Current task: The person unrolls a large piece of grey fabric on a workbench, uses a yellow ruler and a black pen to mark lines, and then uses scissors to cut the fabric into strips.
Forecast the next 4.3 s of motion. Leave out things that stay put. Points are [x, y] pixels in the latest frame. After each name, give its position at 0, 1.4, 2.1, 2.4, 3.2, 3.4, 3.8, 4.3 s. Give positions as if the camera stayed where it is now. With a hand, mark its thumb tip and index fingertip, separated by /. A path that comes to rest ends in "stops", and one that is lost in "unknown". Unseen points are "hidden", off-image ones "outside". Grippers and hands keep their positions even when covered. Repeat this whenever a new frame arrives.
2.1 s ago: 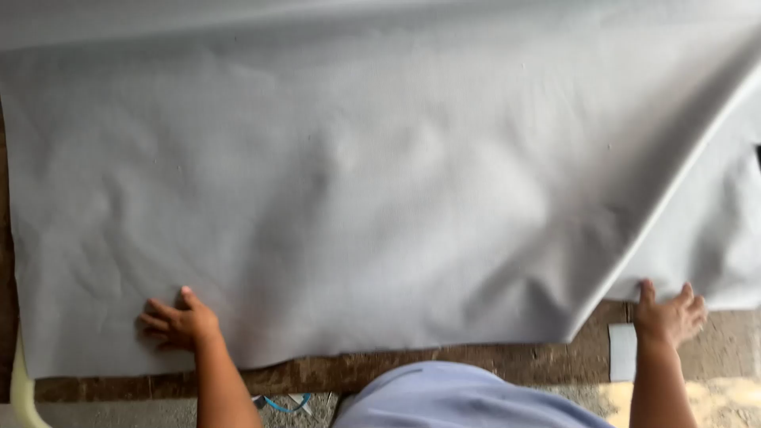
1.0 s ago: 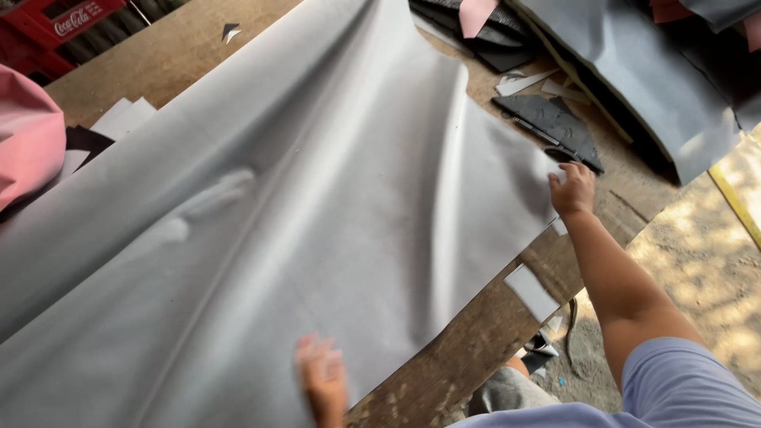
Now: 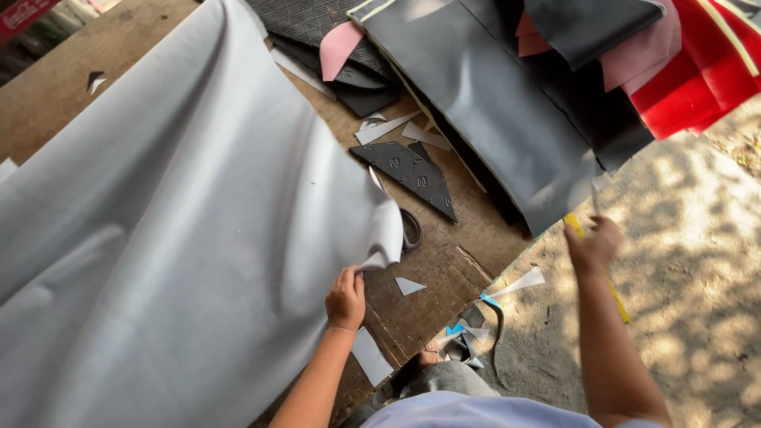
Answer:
large grey fabric sheet: [178, 238] [116, 409] [220, 282] [220, 282] [220, 282] [128, 344] outside outside
long yellow ruler: [591, 256] [390, 380] outside outside stops
black pen: [596, 200] outside [301, 362] [393, 277] [470, 225] [458, 223] [381, 225] [458, 213]
large scissors: [398, 214] hidden hidden hidden hidden hidden [378, 216] [432, 197]
left hand: [362, 276]/[362, 270] outside outside outside outside outside outside outside
right hand: [559, 224]/[582, 218] outside [300, 370]/[286, 361] [379, 284]/[404, 274] [436, 241]/[475, 223] [436, 239]/[461, 234] [371, 234]/[393, 226] [432, 210]/[457, 202]

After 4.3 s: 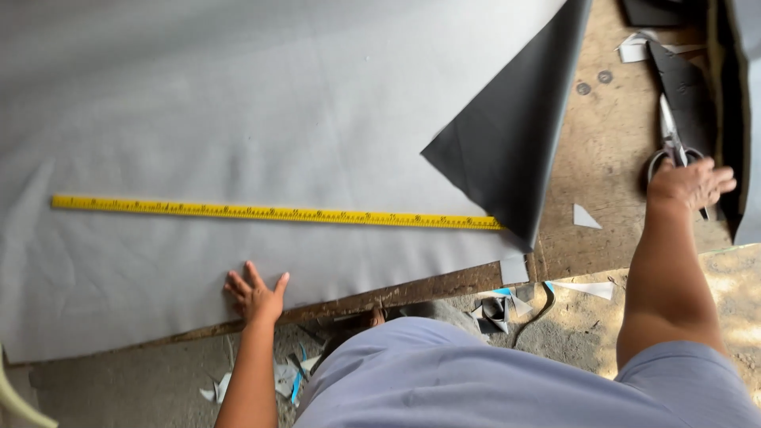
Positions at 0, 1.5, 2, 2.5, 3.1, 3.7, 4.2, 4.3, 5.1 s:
long yellow ruler: [279, 214] [304, 226] [154, 312] outside [193, 405] [178, 421] [177, 424] [178, 424] [180, 416]
black pen: [688, 175] [396, 230] [380, 305] [314, 236] [168, 284] [161, 286] [169, 276] [166, 276] [142, 239]
left hand: [286, 274]/[245, 264] [296, 280]/[275, 270] [94, 343]/[114, 320] outside [180, 403]/[204, 404] [165, 411]/[193, 410] [164, 414]/[192, 413] [164, 413]/[193, 412] [173, 411]/[198, 415]
right hand: [659, 158]/[694, 163] [394, 243]/[396, 226] [379, 314]/[376, 308] [332, 252]/[312, 235] [149, 286]/[158, 283] [147, 297]/[143, 295] [161, 290]/[161, 294] [158, 290]/[159, 294] [135, 257]/[140, 259]

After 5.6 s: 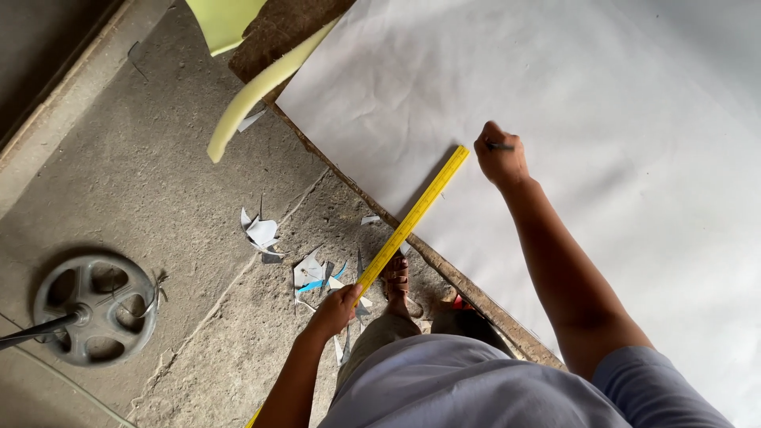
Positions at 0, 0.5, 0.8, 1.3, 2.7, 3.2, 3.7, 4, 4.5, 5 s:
long yellow ruler: [357, 291] [388, 233] [390, 234] [395, 229] [404, 226] [457, 288] [585, 416] outside outside outside
black pen: [498, 145] [498, 129] [500, 131] [509, 125] [554, 53] [698, 203] outside outside outside outside
left hand: [362, 285]/[361, 305] [399, 223]/[393, 233] [399, 220]/[395, 229] [403, 220]/[393, 234] [403, 226]/[397, 239] [443, 301]/[438, 313] [581, 421]/[571, 420] outside/[576, 423] outside [639, 424]/outside
right hand: [481, 144]/[481, 143] [475, 129]/[485, 107] [475, 128]/[487, 105] [488, 110]/[492, 95] [532, 64]/[528, 71] [621, 338]/[581, 320] unknown

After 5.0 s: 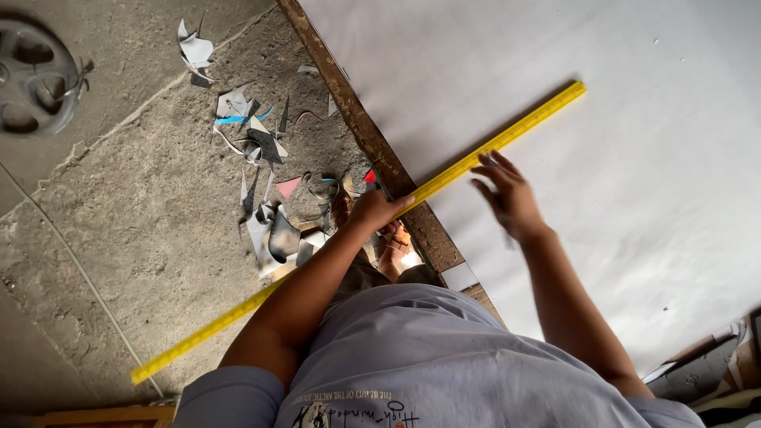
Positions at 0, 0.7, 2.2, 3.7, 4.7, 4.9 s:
long yellow ruler: [378, 220] [381, 216] [386, 208] [399, 203] [627, 98] [692, 155]
black pen: [504, 214] [520, 183] [582, 112] [631, 76] [472, 288] [466, 308]
left hand: [410, 198]/[393, 215] [410, 198]/[397, 218] [407, 198]/[397, 212] [407, 199]/[397, 213] [653, 94]/[643, 100] outside
right hand: [476, 178]/[477, 169] [487, 157]/[485, 143] [551, 110]/[546, 118] [597, 67]/[591, 75] [460, 258]/[486, 233] [476, 282]/[514, 268]

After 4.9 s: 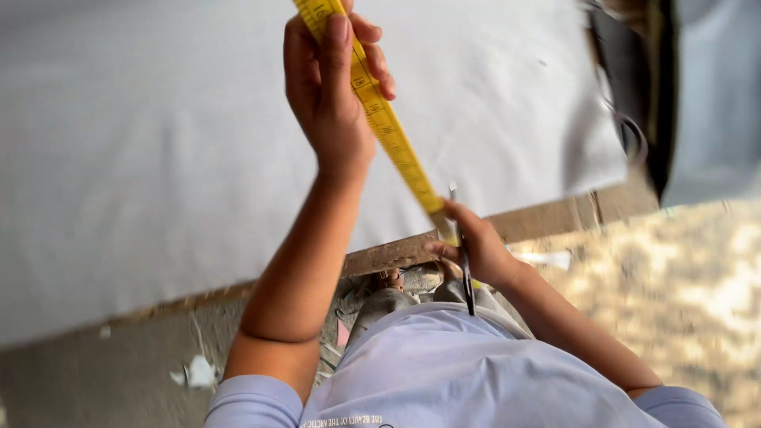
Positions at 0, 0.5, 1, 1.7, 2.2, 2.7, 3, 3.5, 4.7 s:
long yellow ruler: [357, 77] [542, 266] [544, 259] [536, 244] [532, 214] [524, 201] [524, 199] [521, 193] [522, 191]
black pen: [463, 256] [566, 349] [570, 356] [564, 345] [614, 278] [560, 168] [557, 156] [551, 151] [561, 160]
left hand: [339, 29]/[352, 26] [498, 153]/[489, 142] [509, 150]/[498, 97] [509, 155]/[499, 106] [509, 156]/[498, 108] [507, 139]/[495, 110] [501, 127]/[495, 110] stops
right hand: [441, 239]/[441, 201] [558, 308]/[563, 314] [555, 323]/[558, 329] [548, 309]/[551, 315] [596, 243]/[599, 241] [532, 156]/[532, 156] [528, 145]/[527, 145] [524, 141]/[524, 141] [530, 152]/[531, 152]

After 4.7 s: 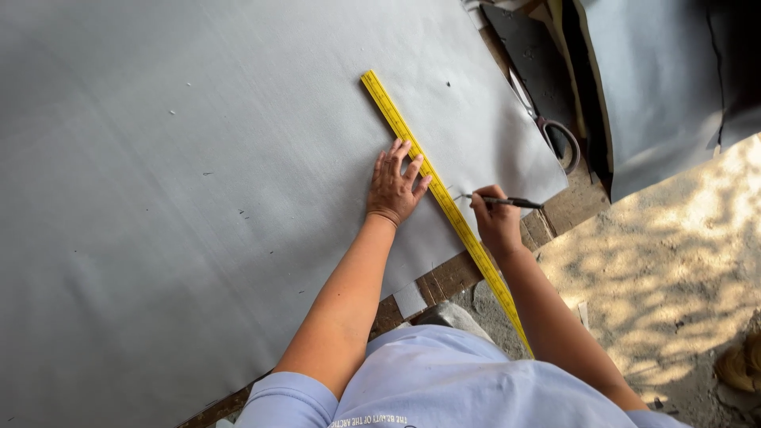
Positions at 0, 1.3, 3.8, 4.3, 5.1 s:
long yellow ruler: [470, 241] [448, 209] outside [125, 420] [101, 421]
black pen: [502, 200] [444, 89] hidden [288, 338] [274, 356]
left hand: [431, 175]/[420, 156] [430, 174]/[412, 157] outside outside outside
right hand: [468, 196]/[468, 196] [414, 101]/[413, 102] unknown

